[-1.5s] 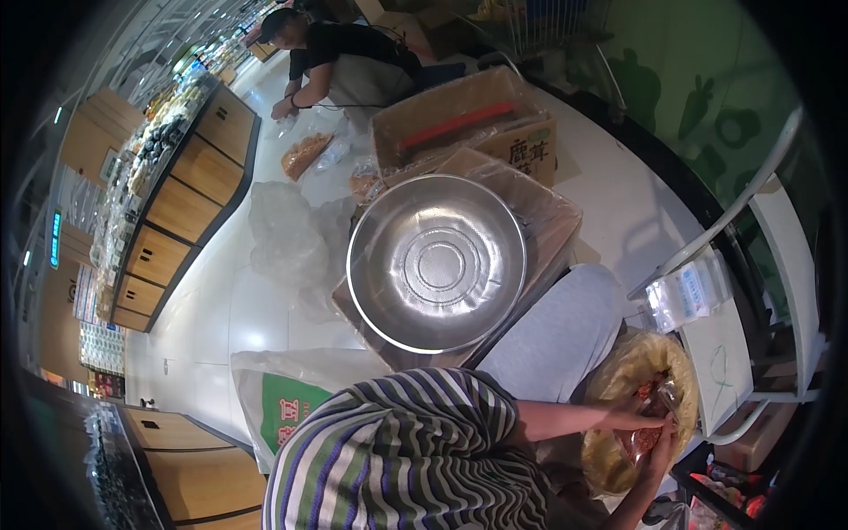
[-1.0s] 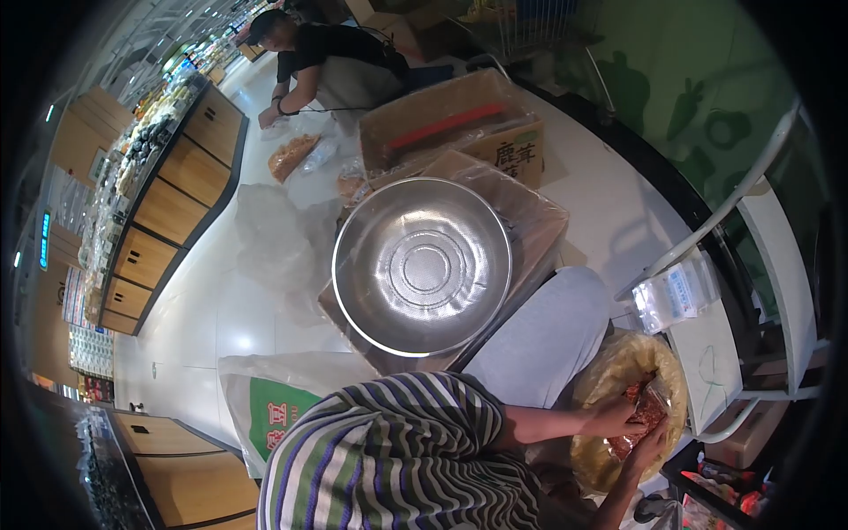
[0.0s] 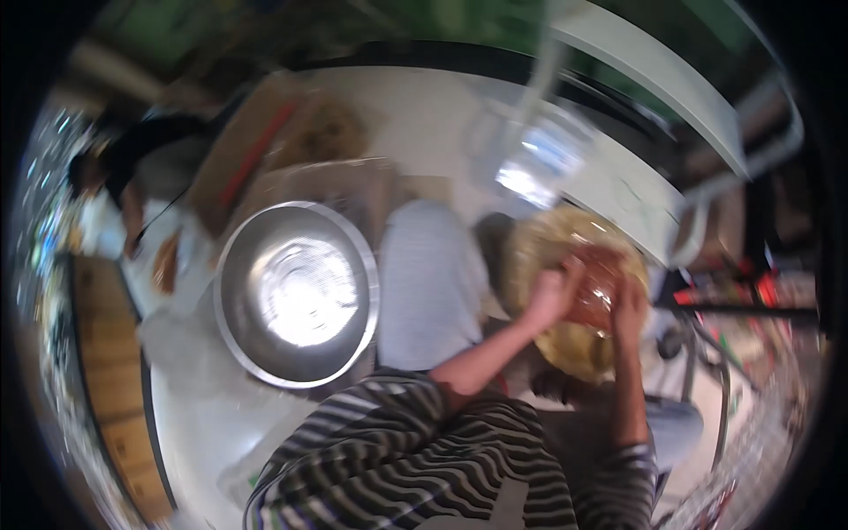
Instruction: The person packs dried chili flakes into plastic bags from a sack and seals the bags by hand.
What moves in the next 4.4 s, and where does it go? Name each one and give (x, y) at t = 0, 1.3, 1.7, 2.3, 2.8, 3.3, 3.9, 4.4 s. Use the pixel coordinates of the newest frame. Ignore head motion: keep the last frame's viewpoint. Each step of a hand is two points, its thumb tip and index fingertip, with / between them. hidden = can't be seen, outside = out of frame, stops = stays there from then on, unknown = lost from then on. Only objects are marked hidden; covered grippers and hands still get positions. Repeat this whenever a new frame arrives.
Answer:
clear zip bag of chili flakes: (595, 284) (624, 281) (642, 277) (652, 270) (650, 280) (639, 286) (646, 312) (632, 316)
left hand: (578, 268)/(571, 297) (633, 297)/(625, 292) (628, 316)/(628, 294) (615, 276)/(623, 255) (604, 264)/(624, 269) (626, 284)/(626, 269) (621, 280)/(628, 268) (613, 279)/(601, 292)
right hand: (626, 278)/(615, 288) (656, 292)/(643, 315) (672, 295)/(657, 315) (672, 299)/(650, 306) (634, 303)/(639, 279) (660, 301)/(657, 275) (664, 305)/(661, 290) (658, 310)/(647, 296)

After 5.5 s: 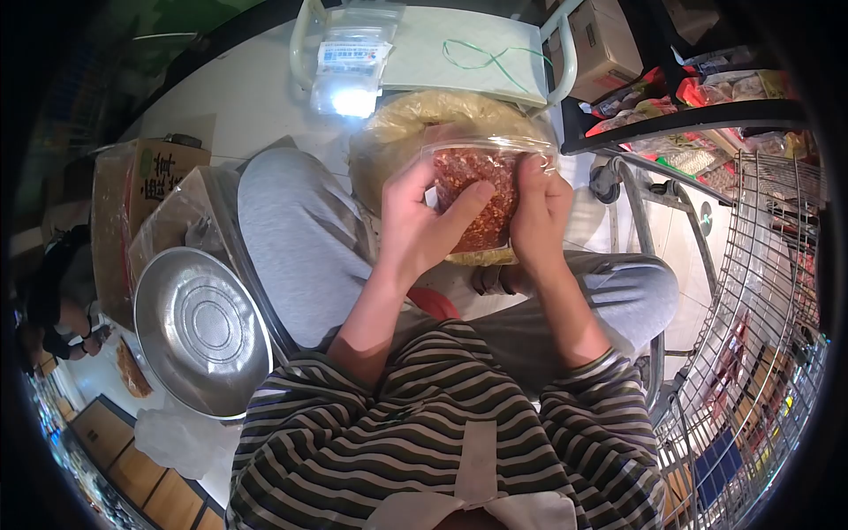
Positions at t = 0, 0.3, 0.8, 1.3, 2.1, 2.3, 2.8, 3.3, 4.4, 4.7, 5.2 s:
clear zip bag of chili flakes: (480, 192) (475, 194) (486, 194) (475, 188) (477, 171) (483, 169) (475, 155) (433, 136) (426, 150) (446, 150) (475, 158)
left hand: (480, 182)/(477, 164) (480, 183)/(470, 162) (486, 185)/(476, 165) (467, 177)/(470, 167) (486, 194)/(476, 167) (486, 187)/(485, 170) (469, 178)/(463, 170) (422, 152)/(436, 162) (472, 180)/(454, 150) (471, 178)/(452, 146) (445, 175)/(442, 136)
right hand: (516, 161)/(502, 178) (525, 151)/(506, 174) (508, 149)/(494, 161) (511, 153)/(489, 166) (505, 152)/(490, 164) (501, 161)/(491, 161) (480, 178)/(476, 167) (512, 182)/(519, 199) (508, 164)/(495, 146) (506, 163)/(489, 142) (517, 161)/(504, 136)

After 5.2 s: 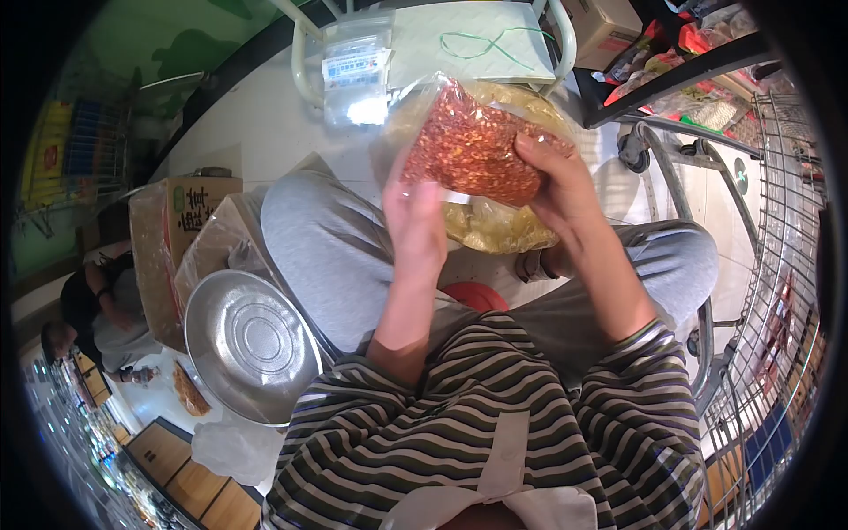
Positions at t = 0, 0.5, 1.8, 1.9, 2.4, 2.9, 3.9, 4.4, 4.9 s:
clear zip bag of chili flakes: (473, 146) (492, 187) (488, 170) (494, 162) (514, 128) (518, 158) (514, 147) (529, 140) (532, 147)
left hand: (443, 168)/(437, 130) (479, 183)/(473, 163) (460, 165)/(465, 148) (473, 170)/(476, 146) (424, 156)/(434, 155) (449, 138)/(464, 159) (445, 124)/(471, 120) (476, 113)/(510, 107) (437, 112)/(463, 125)
right hand: (516, 140)/(501, 118) (512, 175)/(505, 160) (502, 156)/(494, 133) (511, 142)/(508, 119) (544, 126)/(538, 116) (545, 161)/(538, 140) (532, 155)/(541, 137) (533, 143)/(537, 135) (552, 153)/(547, 139)

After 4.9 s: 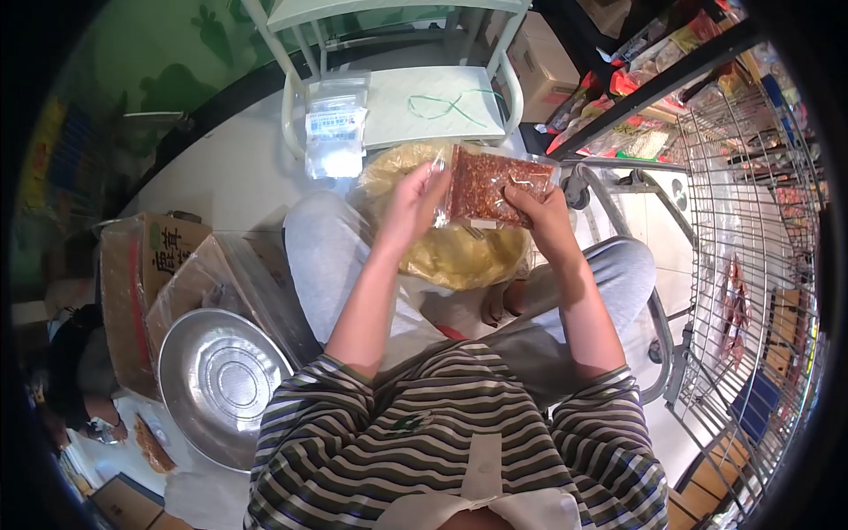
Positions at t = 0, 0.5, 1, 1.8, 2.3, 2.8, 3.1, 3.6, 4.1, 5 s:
clear zip bag of chili flakes: (493, 187) (484, 203) (479, 203) (484, 178) (462, 189) (457, 224) (457, 216) (455, 209) (457, 208) (458, 194)
left hand: (417, 162)/(436, 174) (431, 167)/(435, 185) (435, 167)/(437, 176) (444, 189)/(441, 206) (425, 201)/(427, 221) (393, 182)/(401, 193) (386, 179)/(396, 195) (391, 178)/(392, 197) (393, 178)/(389, 195) (410, 188)/(405, 207)
right hand: (510, 189)/(505, 180) (518, 175)/(498, 179) (508, 167)/(491, 176) (520, 139)/(499, 144) (497, 145)/(480, 153) (476, 161)/(479, 180) (477, 155)/(474, 171) (476, 151)/(464, 138) (479, 159)/(474, 141) (487, 146)/(483, 132)

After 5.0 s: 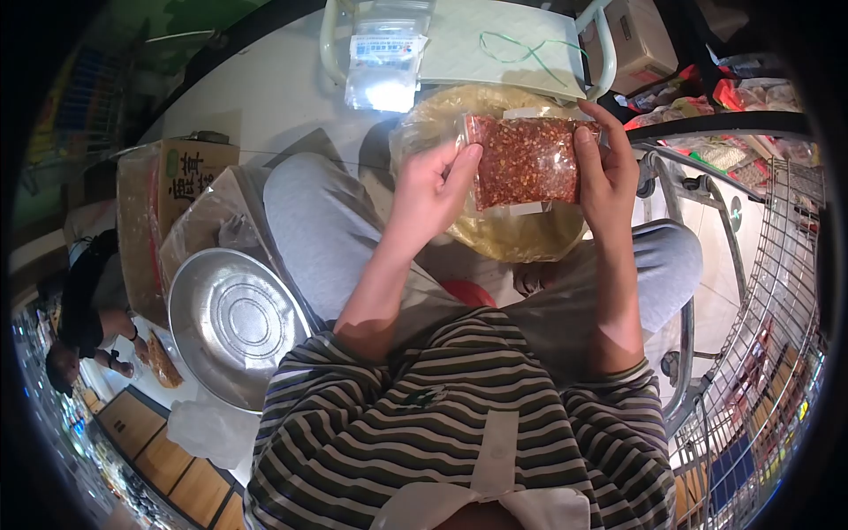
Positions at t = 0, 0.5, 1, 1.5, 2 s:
clear zip bag of chili flakes: (525, 162) (533, 142) (557, 156) hidden (789, 371)
left hand: (472, 154)/(461, 177) (484, 164)/(475, 183) (457, 132)/(458, 167) (550, 159)/(545, 193) (493, 156)/(512, 141)
right hand: (582, 129)/(580, 106) (602, 123)/(607, 101) (641, 186)/(625, 156) unknown

